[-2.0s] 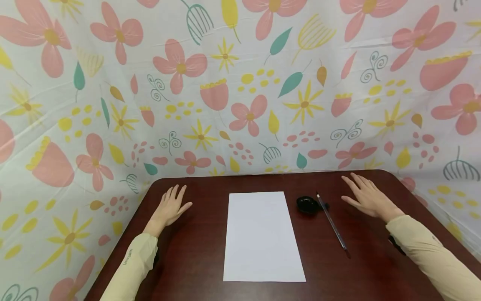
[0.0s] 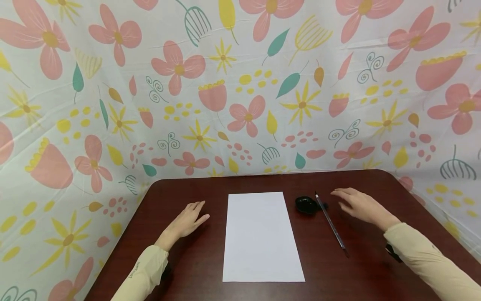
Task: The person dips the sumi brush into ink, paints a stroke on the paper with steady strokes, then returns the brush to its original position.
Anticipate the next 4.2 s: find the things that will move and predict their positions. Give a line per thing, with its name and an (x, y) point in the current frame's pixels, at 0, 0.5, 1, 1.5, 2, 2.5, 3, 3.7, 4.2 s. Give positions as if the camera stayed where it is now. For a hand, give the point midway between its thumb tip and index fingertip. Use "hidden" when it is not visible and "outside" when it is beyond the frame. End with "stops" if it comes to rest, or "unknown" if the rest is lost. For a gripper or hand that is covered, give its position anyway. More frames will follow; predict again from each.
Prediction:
left hand: (214, 208) (218, 213) (225, 220) (231, 229) (236, 232) (238, 236) stops
right hand: (343, 199) (342, 206) (338, 210) (337, 214) (335, 220) (336, 222) stops

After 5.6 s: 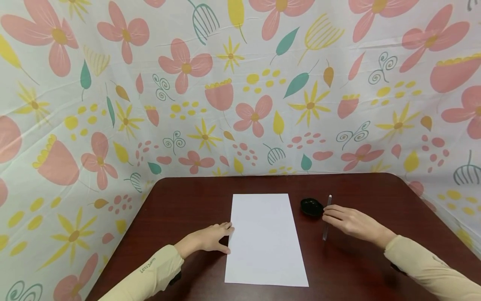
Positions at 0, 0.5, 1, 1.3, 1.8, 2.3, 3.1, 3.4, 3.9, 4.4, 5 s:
long thin sumi brush: (328, 217) (326, 211) (324, 209) (323, 205) (325, 200) (329, 193) (331, 186) (330, 186) (329, 186) (328, 185) (326, 182)
right hand: (336, 218) (332, 214) (330, 210) (328, 208) (330, 203) (335, 193) (336, 187) (334, 189) (332, 190) (331, 188) (330, 185)

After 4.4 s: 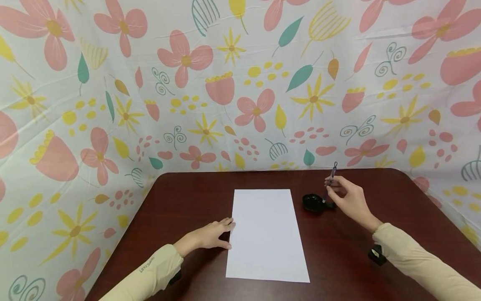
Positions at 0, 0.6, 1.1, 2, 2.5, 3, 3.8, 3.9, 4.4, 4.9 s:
long thin sumi brush: (331, 181) (329, 179) (336, 171) (348, 166) (347, 166) (345, 167) (339, 167) (339, 167) (337, 167) (334, 168)
right hand: (334, 185) (333, 182) (340, 172) (354, 164) (352, 165) (351, 165) (346, 166) (345, 166) (343, 166) (340, 166)

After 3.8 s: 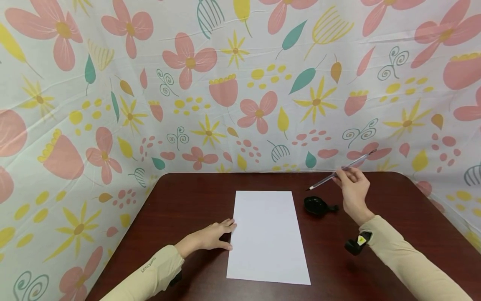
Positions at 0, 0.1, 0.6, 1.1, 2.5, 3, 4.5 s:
long thin sumi brush: (341, 170) (341, 169) (339, 170) (335, 170) (319, 170) (315, 169) (302, 171)
right hand: (348, 168) (347, 168) (345, 168) (342, 169) (327, 167) (322, 167) (307, 170)

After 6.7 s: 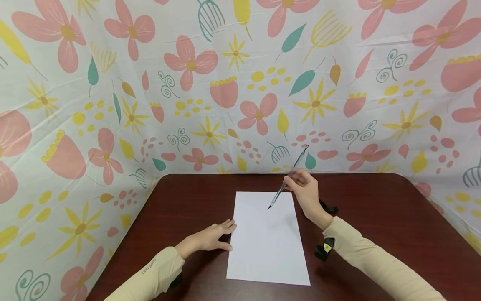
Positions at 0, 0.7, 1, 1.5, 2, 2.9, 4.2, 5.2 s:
long thin sumi brush: (289, 176) (283, 178) (281, 180) (277, 182) (274, 184) (268, 189) (260, 194) (262, 197)
right hand: (294, 176) (288, 178) (285, 181) (281, 184) (277, 188) (273, 191) (265, 196) (266, 198)

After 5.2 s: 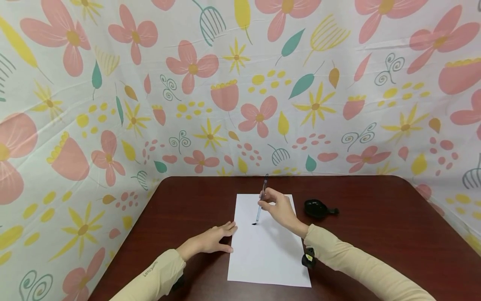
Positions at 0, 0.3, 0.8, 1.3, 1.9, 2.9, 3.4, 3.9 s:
long thin sumi brush: (262, 198) (261, 198) (263, 198) (268, 197) (270, 196) (278, 190) (279, 185) (280, 184)
right hand: (266, 200) (265, 200) (267, 200) (272, 199) (274, 198) (282, 189) stops

